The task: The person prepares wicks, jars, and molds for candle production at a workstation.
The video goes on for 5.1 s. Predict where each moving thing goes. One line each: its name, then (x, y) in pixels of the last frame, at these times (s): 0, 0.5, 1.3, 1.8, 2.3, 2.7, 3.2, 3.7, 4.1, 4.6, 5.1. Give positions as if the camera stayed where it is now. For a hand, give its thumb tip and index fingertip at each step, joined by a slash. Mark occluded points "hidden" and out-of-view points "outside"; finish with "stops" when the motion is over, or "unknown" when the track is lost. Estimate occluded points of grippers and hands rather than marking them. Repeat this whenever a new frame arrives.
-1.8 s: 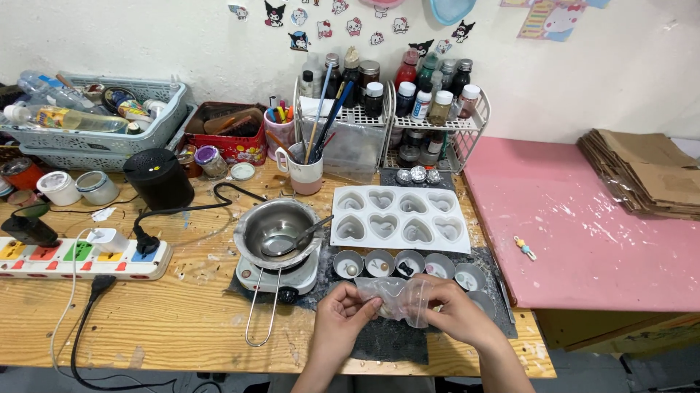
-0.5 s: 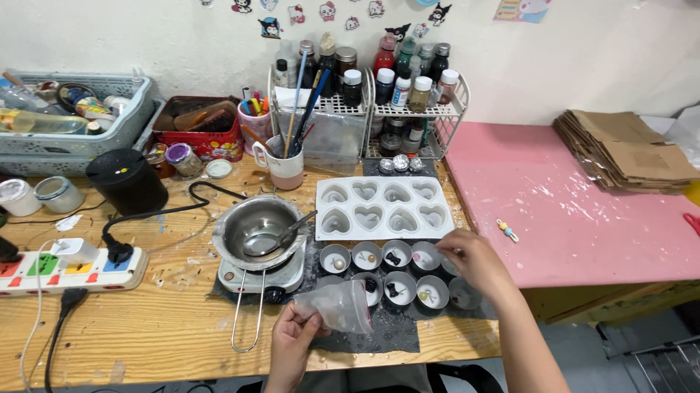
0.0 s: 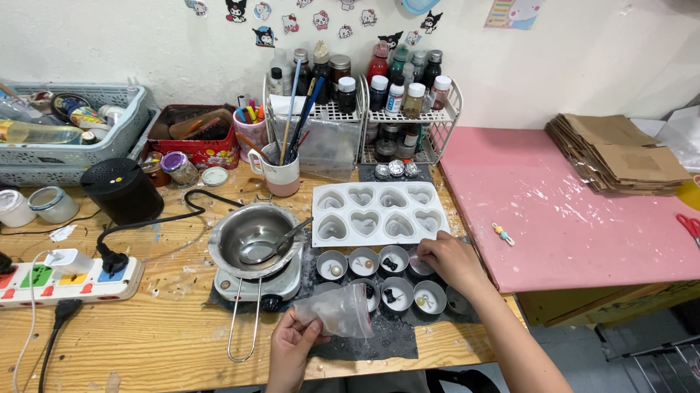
small clear plastic zip bag: (335, 311) (373, 294) (384, 285) (379, 294) (376, 295) (371, 315) (380, 322) (386, 318) (394, 319) (404, 317) (406, 321)
left hand: (317, 322)/(315, 315) (350, 300)/(347, 299) (359, 303)/(358, 274) (362, 299)/(362, 289) (358, 317)/(350, 310) (360, 306)/(362, 300) (376, 307)/(371, 305) (383, 300)/(380, 303) (390, 301)/(388, 301) (400, 302)/(398, 301) (405, 305)/(401, 302)
right hand: (424, 258)/(424, 254) (412, 303)/(406, 291) (397, 297)/(390, 291) (396, 305)/(380, 299) (410, 294)/(413, 273) (381, 310)/(383, 291) (383, 313)/(383, 308) (390, 308)/(391, 308) (399, 310)/(397, 305) (409, 308)/(408, 308) (413, 308)/(415, 307)

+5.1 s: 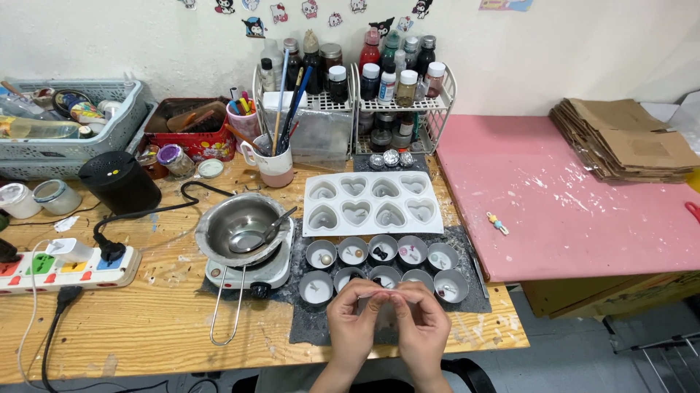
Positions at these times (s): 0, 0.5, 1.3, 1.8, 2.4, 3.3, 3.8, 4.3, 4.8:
small clear plastic zip bag: (386, 311) (392, 320) (463, 205) stops
left hand: (385, 295)/(383, 293) (380, 295)/(393, 291) (366, 257)/(364, 248) (402, 249)/(393, 234) (418, 212)/(417, 210) (411, 206)/(410, 203) (414, 198)/(410, 195) (401, 197)/(397, 187) (413, 187)/(411, 184)
right hand: (394, 299)/(396, 298) (401, 315)/(404, 307) (478, 198)/(489, 188) (432, 203)/(444, 211) (434, 203)/(442, 207) (432, 205)/(441, 209) (432, 208)/(440, 209) (419, 180)/(425, 183) (425, 180)/(428, 179)

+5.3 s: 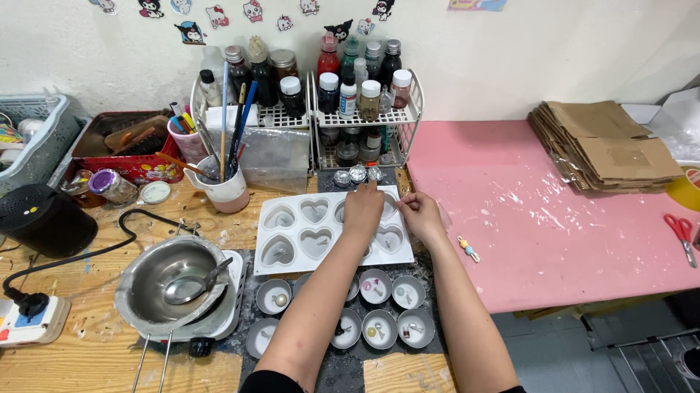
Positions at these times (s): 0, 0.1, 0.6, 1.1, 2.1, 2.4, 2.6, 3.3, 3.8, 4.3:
left hand: (374, 203)/(375, 202) (374, 201)/(374, 202) (373, 199)/(372, 197) (329, 262)/(332, 258) (335, 299)/(330, 278) (328, 296)/(318, 274) stops
right hand: (399, 203)/(401, 203) (398, 204)/(401, 203) (399, 205)/(401, 204) (387, 208)/(393, 202) (352, 249)/(351, 243) (326, 248)/(329, 242) (323, 249)/(331, 242) (324, 244)/(327, 241) (318, 240)/(322, 235) (330, 245)/(332, 242)

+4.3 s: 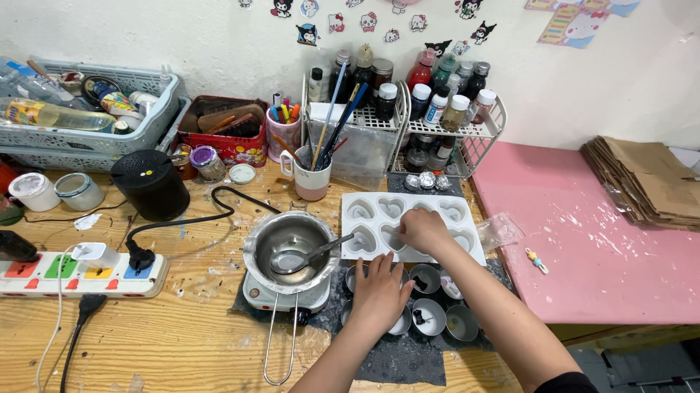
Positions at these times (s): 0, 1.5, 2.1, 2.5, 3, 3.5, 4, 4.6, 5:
left hand: (412, 284)/(397, 263) (409, 286)/(392, 263) (410, 285)/(392, 264) (410, 285)/(393, 262) (411, 285)/(393, 263) (412, 286)/(394, 262) (403, 313)/(398, 285) (311, 328)/(291, 328) (370, 349)/(338, 315)
right hand: (405, 239)/(406, 236) (359, 242)/(357, 236) (369, 238)/(367, 234) (369, 215)/(369, 211) (360, 210)/(358, 207) (364, 204)/(358, 205) (401, 225)/(397, 214) (535, 332)/(536, 322) (483, 344)/(514, 319)

